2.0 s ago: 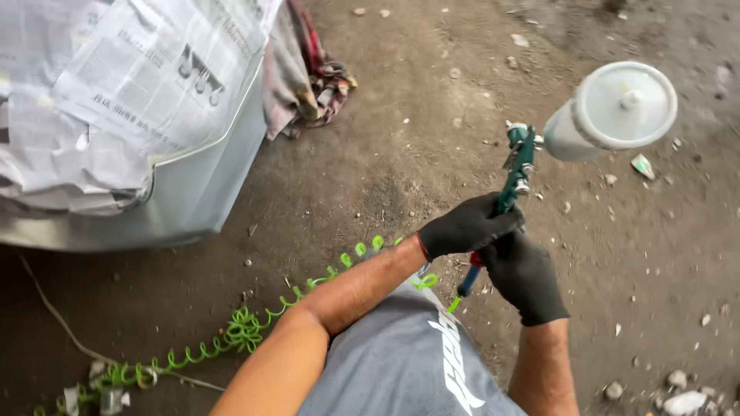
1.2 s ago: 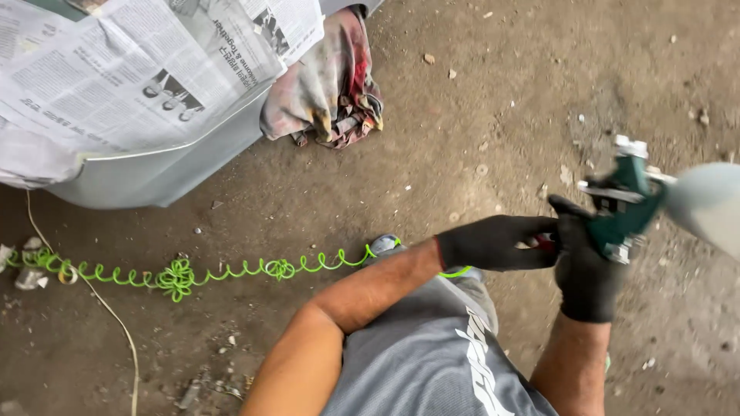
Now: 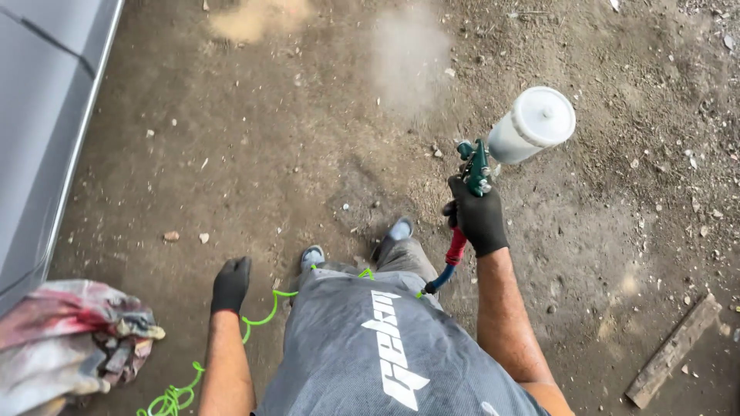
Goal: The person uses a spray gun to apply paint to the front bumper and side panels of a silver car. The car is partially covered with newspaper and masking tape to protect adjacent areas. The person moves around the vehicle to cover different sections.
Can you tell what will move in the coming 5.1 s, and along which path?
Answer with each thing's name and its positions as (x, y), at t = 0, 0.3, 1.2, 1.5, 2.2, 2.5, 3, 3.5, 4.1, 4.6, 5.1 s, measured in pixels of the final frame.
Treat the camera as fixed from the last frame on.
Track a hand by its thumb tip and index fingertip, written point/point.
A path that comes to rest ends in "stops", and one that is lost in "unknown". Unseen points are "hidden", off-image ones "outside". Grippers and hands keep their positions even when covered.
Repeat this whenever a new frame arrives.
green spray gun with white cup: (479, 164) (515, 43) outside outside outside outside outside outside outside outside outside
green coiled air hose: (249, 326) (290, 265) (381, 42) outside outside outside outside outside outside outside outside
left hand: (247, 259)/(247, 261) (371, 185)/(366, 178) unknown
right hand: (453, 181)/(459, 180) (499, 61)/(498, 57) outside outside outside outside outside outside outside outside outside

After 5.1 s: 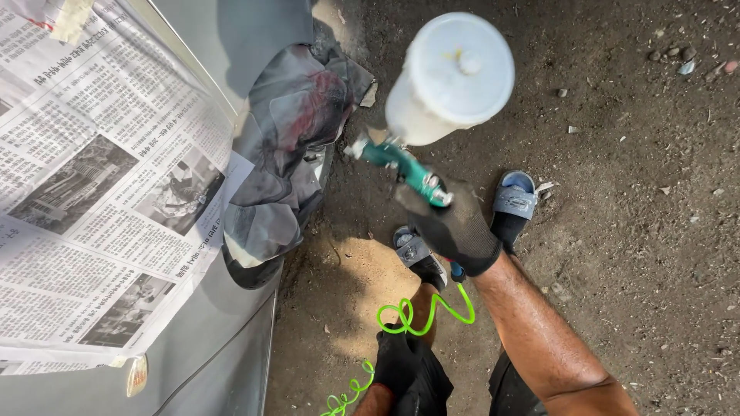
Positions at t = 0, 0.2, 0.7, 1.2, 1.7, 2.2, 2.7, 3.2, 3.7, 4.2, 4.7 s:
green spray gun with white cup: (405, 164) (384, 157) (406, 162) (394, 165) (385, 173) (385, 167) (446, 43) (425, 19) outside outside outside
green coiled air hose: (397, 318) (399, 318) (400, 312) (393, 310) (390, 311) (403, 308) (406, 286) (410, 267) (442, 230) (430, 218) (446, 181)
left hand: (418, 342)/(410, 322) (418, 342)/(409, 321) (419, 338)/(408, 317) (411, 339)/(403, 321) (407, 340)/(401, 323) (414, 333)/(407, 310) (428, 323)/(413, 305) (434, 288)/(420, 276) (470, 249)/(463, 244) (497, 187)/(468, 176) (561, 103)/(539, 109)
right hand: (402, 192)/(399, 183) (387, 179)/(388, 177) (410, 186)/(409, 181) (391, 186)/(392, 172) (386, 205)/(383, 187) (380, 197)/(380, 172) (433, 69)/(427, 73) (415, 37)/(412, 35) outside outside outside

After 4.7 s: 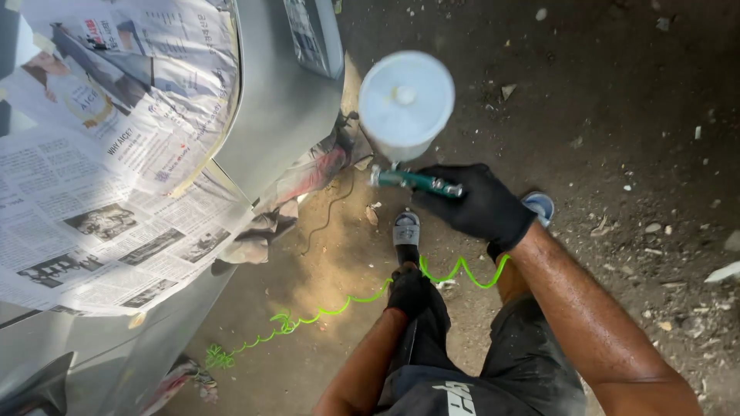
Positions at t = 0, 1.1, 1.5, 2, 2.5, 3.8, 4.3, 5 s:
green spray gun with white cup: (410, 180) (432, 53) outside (410, 60) (427, 103) (377, 216) (337, 286) (292, 317)
green coiled air hose: (350, 300) (376, 277) (368, 256) (370, 250) (373, 251) (363, 300) (341, 346) (304, 375)
left hand: (428, 289)/(420, 282) (459, 270)/(456, 258) (452, 248)/(447, 245) (453, 254)/(447, 246) (435, 243)/(436, 250) (451, 296)/(440, 291) (408, 343)/(403, 340) (363, 368)/(360, 368)
right hand: (420, 203)/(415, 182) (426, 85)/(425, 75) (392, 17)/(397, 21) (413, 75)/(412, 68) (421, 113)/(421, 119) (381, 233)/(382, 221) (338, 297)/(334, 278) (291, 333)/(298, 316)

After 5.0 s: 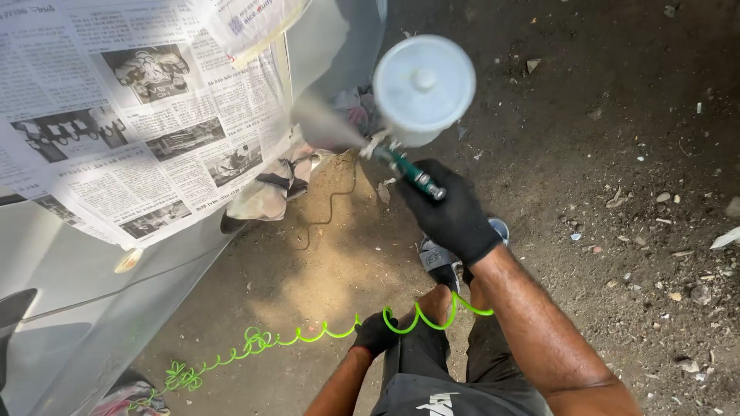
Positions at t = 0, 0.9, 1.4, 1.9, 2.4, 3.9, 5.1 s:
green spray gun with white cup: (407, 168) (360, 239) (337, 244) (342, 220) (360, 212) (418, 171) (429, 167)
green coiled air hose: (327, 330) (327, 315) (305, 322) (313, 306) (317, 305) (340, 293) (340, 295)
left hand: (397, 321)/(392, 323) (336, 322)/(338, 319) (312, 330)/(314, 325) (310, 326)/(314, 316) (313, 325)/(315, 317) (343, 321)/(340, 313) (341, 328)/(340, 313)
right hand: (406, 186)/(411, 171) (351, 254)/(357, 242) (332, 258)/(336, 246) (340, 229)/(349, 219) (354, 225)/(360, 219) (408, 180)/(405, 175) (418, 173)/(417, 173)

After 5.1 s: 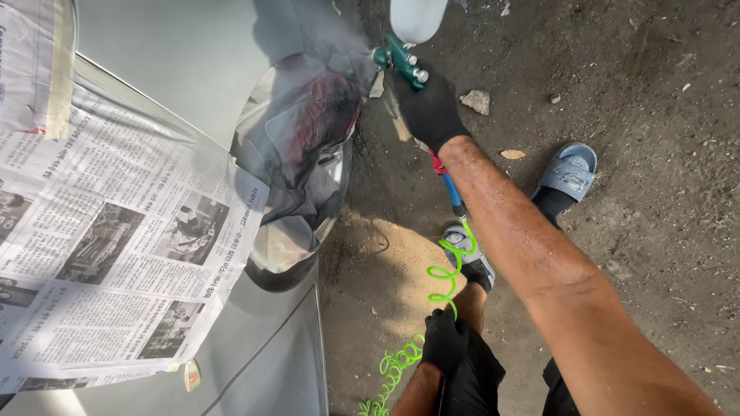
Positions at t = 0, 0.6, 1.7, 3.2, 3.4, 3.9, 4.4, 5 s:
green spray gun with white cup: (401, 58) outside outside outside outside outside outside outside
green coiled air hose: (439, 289) (435, 301) (458, 122) (425, 25) (419, 14) (426, 5) outside outside
left hand: (463, 328)/(453, 309) (444, 294)/(438, 303) outside outside outside outside outside outside
right hand: (390, 79)/(393, 80) (341, 13)/outside outside outside outside outside outside outside

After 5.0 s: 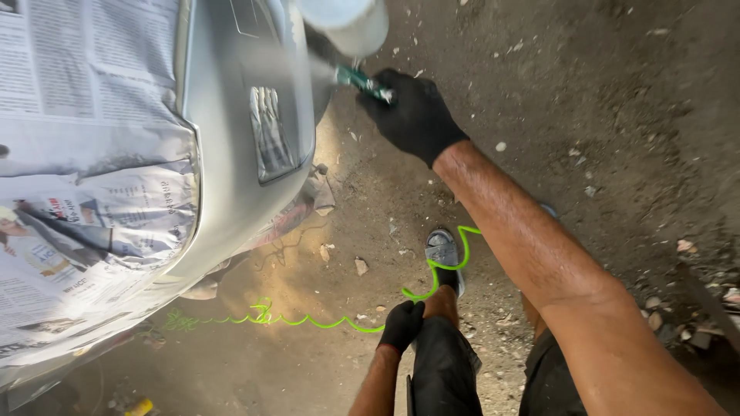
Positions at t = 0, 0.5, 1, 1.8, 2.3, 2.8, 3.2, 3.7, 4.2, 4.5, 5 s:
green spray gun with white cup: (361, 80) outside outside outside outside outside outside (325, 97) (286, 231) (262, 101) (251, 359)
green coiled air hose: (347, 321) (337, 321) (334, 287) (378, 253) (364, 243) (367, 255) (363, 286) (397, 322) (406, 375) (414, 374) (411, 385)
left hand: (422, 304)/(417, 314) (424, 299)/(425, 307) (429, 263)/(429, 273) (484, 232)/(485, 246) (464, 224)/(464, 240) (464, 230)/(464, 250) (469, 257)/(472, 274) (529, 312)/(533, 328) (533, 367)/(538, 376) (538, 371)/(547, 377) (533, 380)/(542, 383)
right hand: (360, 108)/(365, 104) (281, 39)/(297, 35) outside outside outside outside outside (334, 116)/(329, 105) (297, 242)/(294, 227) (280, 160)/(283, 132) (270, 372)/(246, 356)

